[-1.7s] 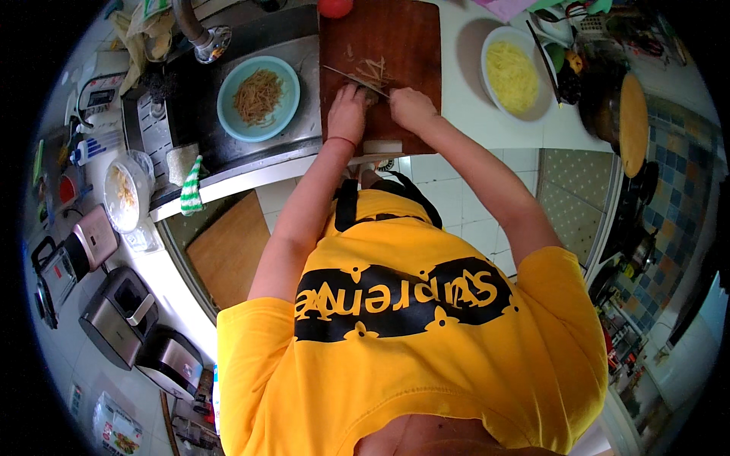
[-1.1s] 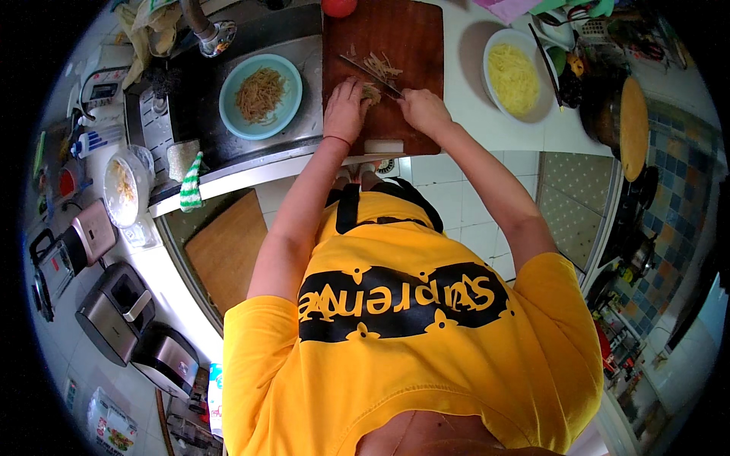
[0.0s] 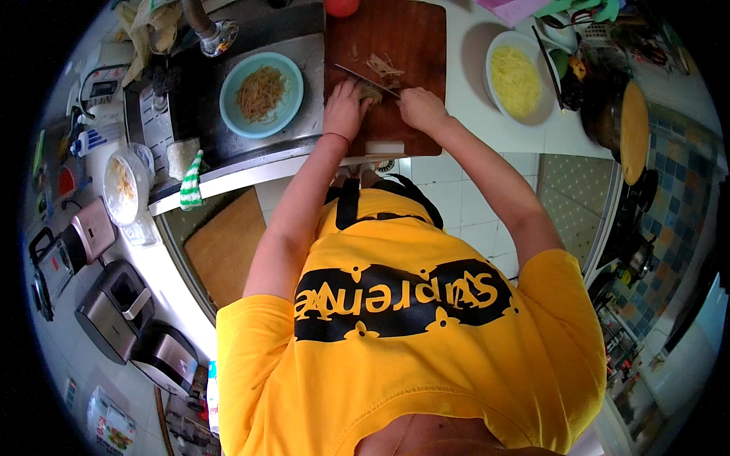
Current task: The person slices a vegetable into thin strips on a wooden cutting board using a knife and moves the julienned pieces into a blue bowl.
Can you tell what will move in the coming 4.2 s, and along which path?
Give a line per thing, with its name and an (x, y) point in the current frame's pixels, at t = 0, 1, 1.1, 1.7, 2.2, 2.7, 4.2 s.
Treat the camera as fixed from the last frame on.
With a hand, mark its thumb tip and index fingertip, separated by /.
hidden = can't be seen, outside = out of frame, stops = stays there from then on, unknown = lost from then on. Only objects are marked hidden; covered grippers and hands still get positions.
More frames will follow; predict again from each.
kitchen knife: (375, 84) (382, 83) (385, 81) (363, 86) (419, 59) (424, 77) (399, 65)
brownish vegetable slices: (367, 92) (367, 92) (368, 91) (362, 89) (372, 78) (377, 76) (370, 87)
left hand: (367, 101)/(360, 84) (371, 104)/(370, 90) (370, 103)/(370, 89) (364, 103)/(368, 95) (390, 92)/(388, 86) (377, 73)/(372, 67) (369, 84)/(368, 82)
right hand: (400, 103)/(406, 105) (405, 105)/(412, 107) (407, 106)/(413, 108) (394, 108)/(396, 107) (424, 90)/(430, 92) (429, 103)/(436, 110) (418, 90)/(424, 91)

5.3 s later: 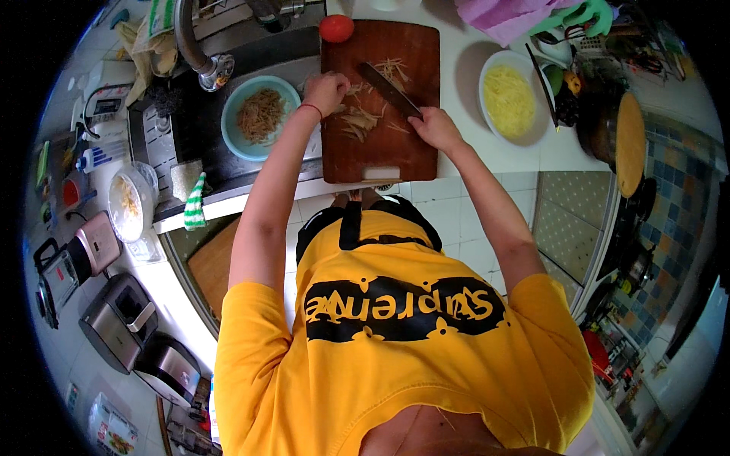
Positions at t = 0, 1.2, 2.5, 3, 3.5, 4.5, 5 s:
kitchen knife: (394, 95) (388, 97) (378, 112) (363, 103) (367, 101) (362, 105) (361, 103)
left hand: (343, 86)/(344, 85) (345, 104)/(352, 94) (354, 133)/(363, 121) (356, 130)/(365, 120) (349, 115)/(353, 111) (361, 126)/(367, 116) (360, 126)/(366, 117)
right hand: (411, 119)/(418, 120) (412, 121)/(416, 122) (404, 134)/(410, 135) (390, 127)/(391, 126) (388, 122)/(393, 122) (391, 129)/(393, 127) (383, 123)/(389, 121)

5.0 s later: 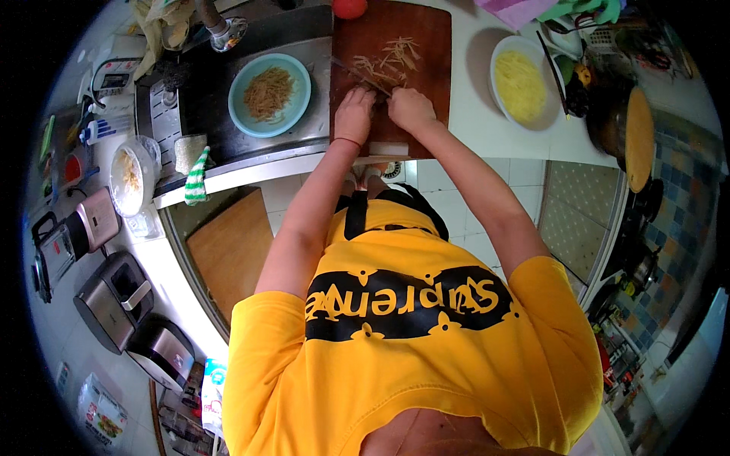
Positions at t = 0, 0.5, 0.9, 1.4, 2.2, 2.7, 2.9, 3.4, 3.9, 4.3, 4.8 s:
kitchen knife: (368, 81) (382, 96) (381, 77) (369, 91) (380, 86) (388, 79) (395, 80) (383, 88) (380, 82) (375, 87) (384, 79)
left hand: (368, 104)/(373, 95) (366, 105)/(371, 97) (363, 105)/(371, 95) (363, 108)/(370, 100) (363, 106)/(369, 100) (363, 100)/(368, 95) (356, 86)/(361, 78) (358, 99)/(363, 91) (358, 101)/(364, 89) (359, 102)/(365, 90) (350, 90)/(355, 75)
right hand: (390, 101)/(397, 100) (404, 116)/(411, 117) (397, 101)/(405, 104) (393, 109)/(400, 112) (400, 109)/(408, 111) (399, 106)/(404, 108) (408, 105)/(414, 110) (409, 109)/(414, 110) (401, 106)/(409, 107) (398, 107)/(407, 110) (404, 103)/(411, 107)

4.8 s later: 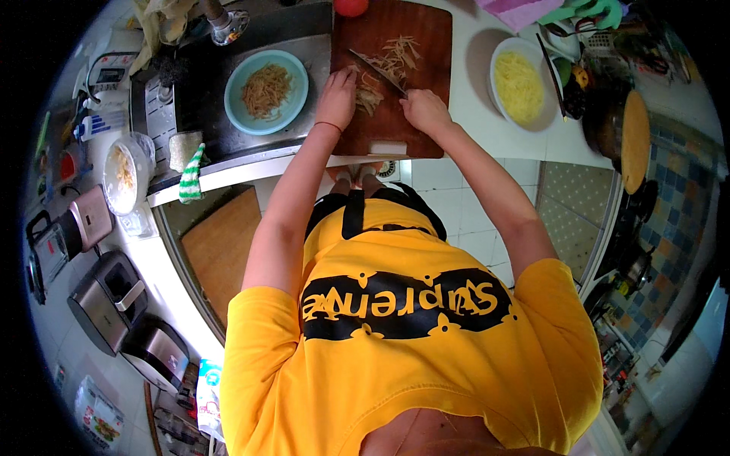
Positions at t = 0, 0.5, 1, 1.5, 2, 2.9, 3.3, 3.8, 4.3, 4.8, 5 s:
kitchen knife: (384, 78) (388, 72) (382, 95) (380, 77) (367, 91) (373, 94) (387, 67) (380, 95) (369, 76) (376, 94) (360, 89)
left hand: (350, 87)/(355, 73) (351, 84)/(355, 70) (362, 111)/(369, 99) (360, 104)/(367, 96) stops
right hand: (404, 102)/(410, 105) (402, 99)/(407, 101) (405, 116)/(412, 118) (396, 106)/(401, 108) (392, 111)/(399, 111) (399, 116)/(404, 118) (396, 95)/(403, 99) (404, 113)/(410, 114) (388, 99)/(397, 101) (401, 113)/(408, 112) (384, 108)/(391, 108)

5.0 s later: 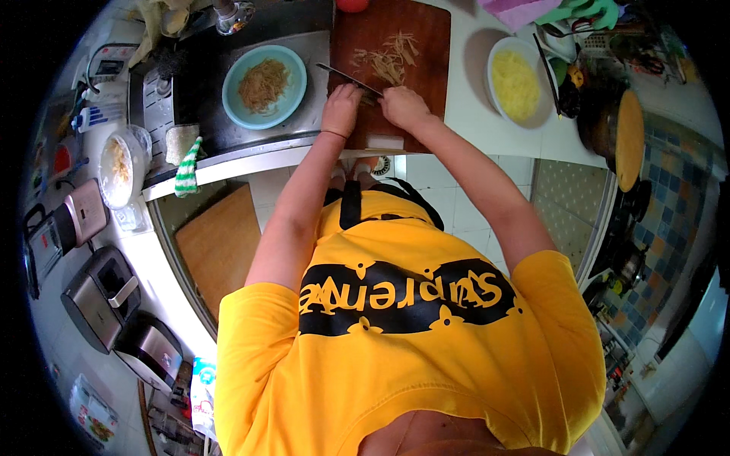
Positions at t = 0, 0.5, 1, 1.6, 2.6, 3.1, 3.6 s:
kitchen knife: (358, 83) (371, 86) (384, 59) (374, 99) (377, 82) (361, 94) (360, 92)
right hand: (381, 102)/(389, 103) (395, 106)/(404, 109) (390, 88)/(396, 93) (401, 119)/(405, 120) (394, 107)/(402, 109) (383, 115)/(391, 114) (381, 112)/(388, 113)

